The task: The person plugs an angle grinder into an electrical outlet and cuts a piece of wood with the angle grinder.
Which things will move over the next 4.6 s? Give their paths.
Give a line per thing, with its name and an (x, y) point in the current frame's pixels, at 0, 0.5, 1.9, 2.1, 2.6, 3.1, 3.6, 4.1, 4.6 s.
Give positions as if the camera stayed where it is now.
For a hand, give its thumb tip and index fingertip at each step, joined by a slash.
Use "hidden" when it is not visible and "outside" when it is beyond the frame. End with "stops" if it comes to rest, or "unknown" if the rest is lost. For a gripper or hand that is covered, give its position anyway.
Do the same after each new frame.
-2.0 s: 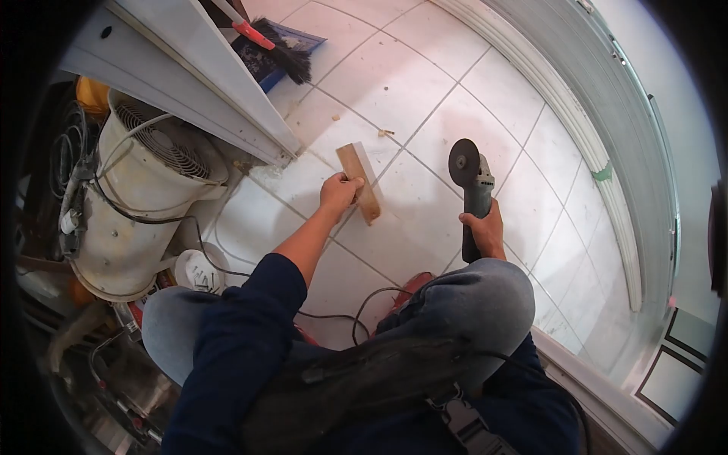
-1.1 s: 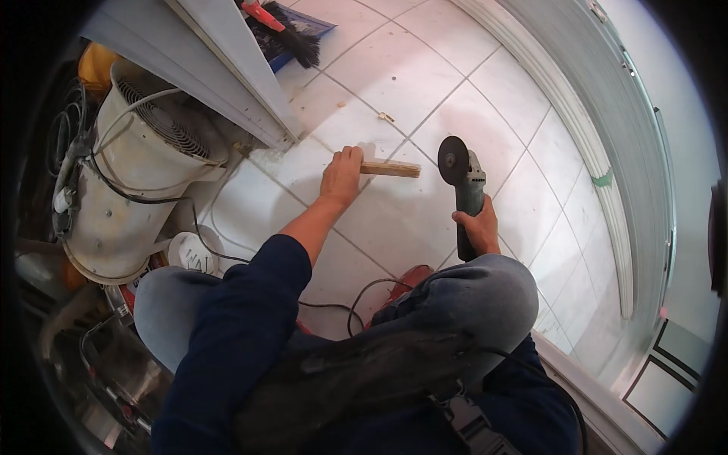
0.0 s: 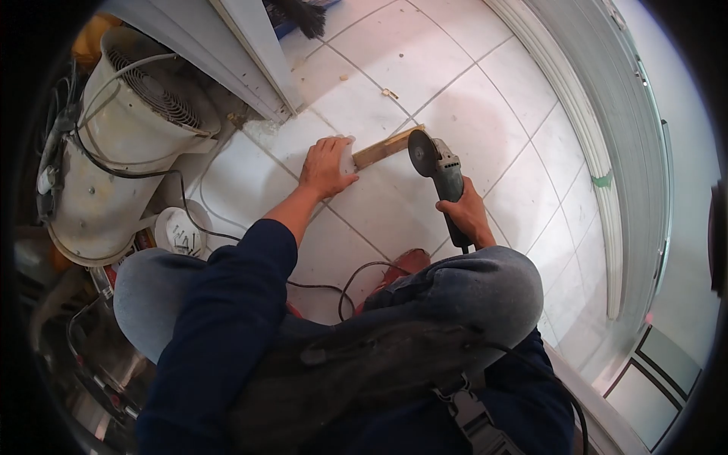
green corded angle grinder: (447, 181) (438, 176) (438, 176) (438, 176) (439, 176) (437, 173) (435, 171) (434, 166) (432, 161)
left hand: (355, 174)/(351, 137) (362, 165)/(360, 145) (368, 164)/(365, 147) stops
right hand: (441, 205)/(457, 179) (436, 201)/(450, 175) (436, 202)/(451, 177) (435, 203)/(450, 177) (434, 201)/(449, 177) (434, 199)/(449, 175) (432, 196)/(448, 170) (431, 191)/(447, 167) (430, 186)/(445, 161)

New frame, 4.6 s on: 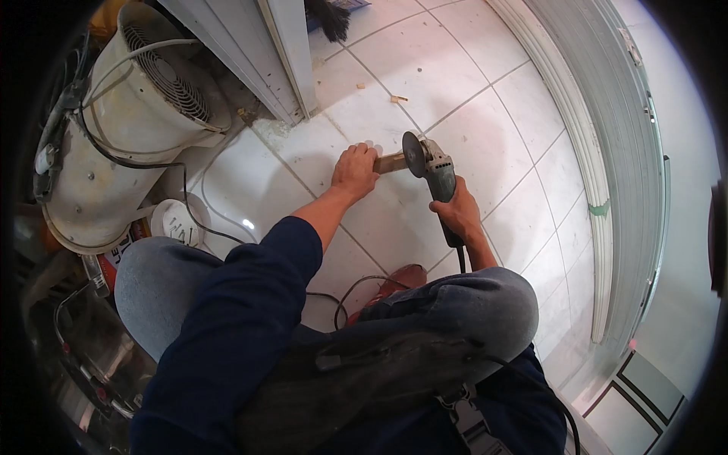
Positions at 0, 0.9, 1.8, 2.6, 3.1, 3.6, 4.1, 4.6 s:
green corded angle grinder: (440, 180) (442, 187) (442, 190) (440, 182) (441, 190) (451, 191) (445, 196) (443, 197)
right hand: (435, 205)/(452, 181) (437, 211)/(453, 186) (436, 214)/(453, 189) (434, 207)/(452, 182) (435, 214)/(452, 192) (440, 217)/(460, 192) (437, 222)/(456, 197) (436, 221)/(455, 197)

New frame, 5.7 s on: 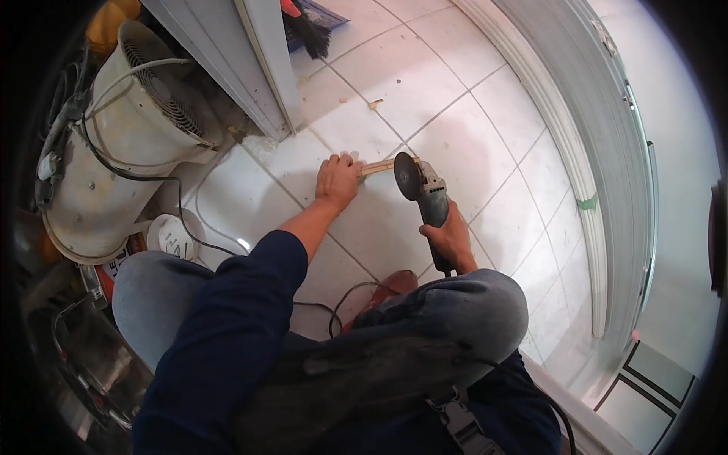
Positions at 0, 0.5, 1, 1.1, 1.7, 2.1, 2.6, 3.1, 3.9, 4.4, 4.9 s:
left hand: (357, 179)/(359, 170) (358, 195)/(359, 174) stops

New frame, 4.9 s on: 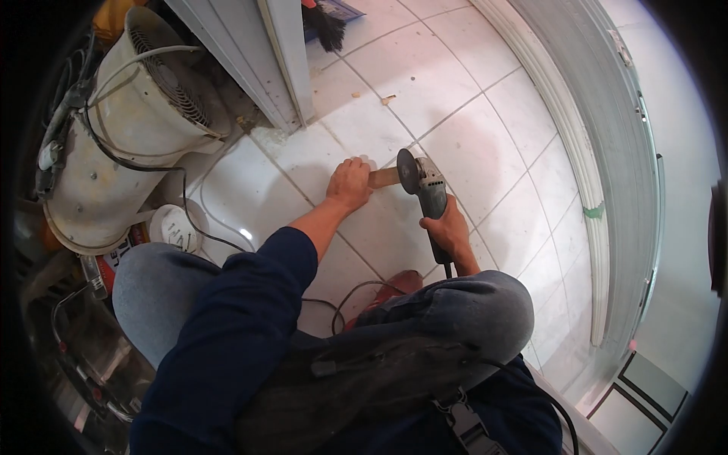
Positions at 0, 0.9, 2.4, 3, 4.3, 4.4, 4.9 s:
green corded angle grinder: (431, 198) (444, 206) (435, 192) (445, 206) (430, 202) (430, 198) (427, 189)

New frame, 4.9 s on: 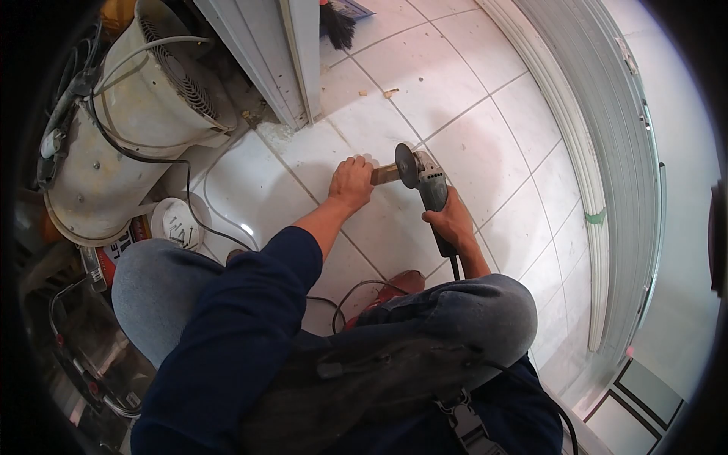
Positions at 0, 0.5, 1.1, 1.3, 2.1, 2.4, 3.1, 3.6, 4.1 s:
green corded angle grinder: (432, 190) (442, 199) (443, 201) (439, 200) (434, 196) (432, 189) (434, 194) (445, 210) (435, 213)
left hand: (371, 188)/(369, 173) (370, 184)/(369, 169) (361, 176)/(365, 172) (363, 175)/(364, 173) (360, 175)/(362, 175) (360, 174)/(362, 174) (362, 176)/(364, 174) (366, 195)/(369, 172) (368, 191)/(368, 175)
right hand: (428, 215)/(444, 194) (434, 224)/(452, 200) (436, 227)/(454, 201) (432, 226)/(450, 201) (429, 222)/(446, 196) (427, 215)/(445, 191) (427, 221)/(447, 195) (435, 235)/(455, 211) (428, 238)/(446, 213)

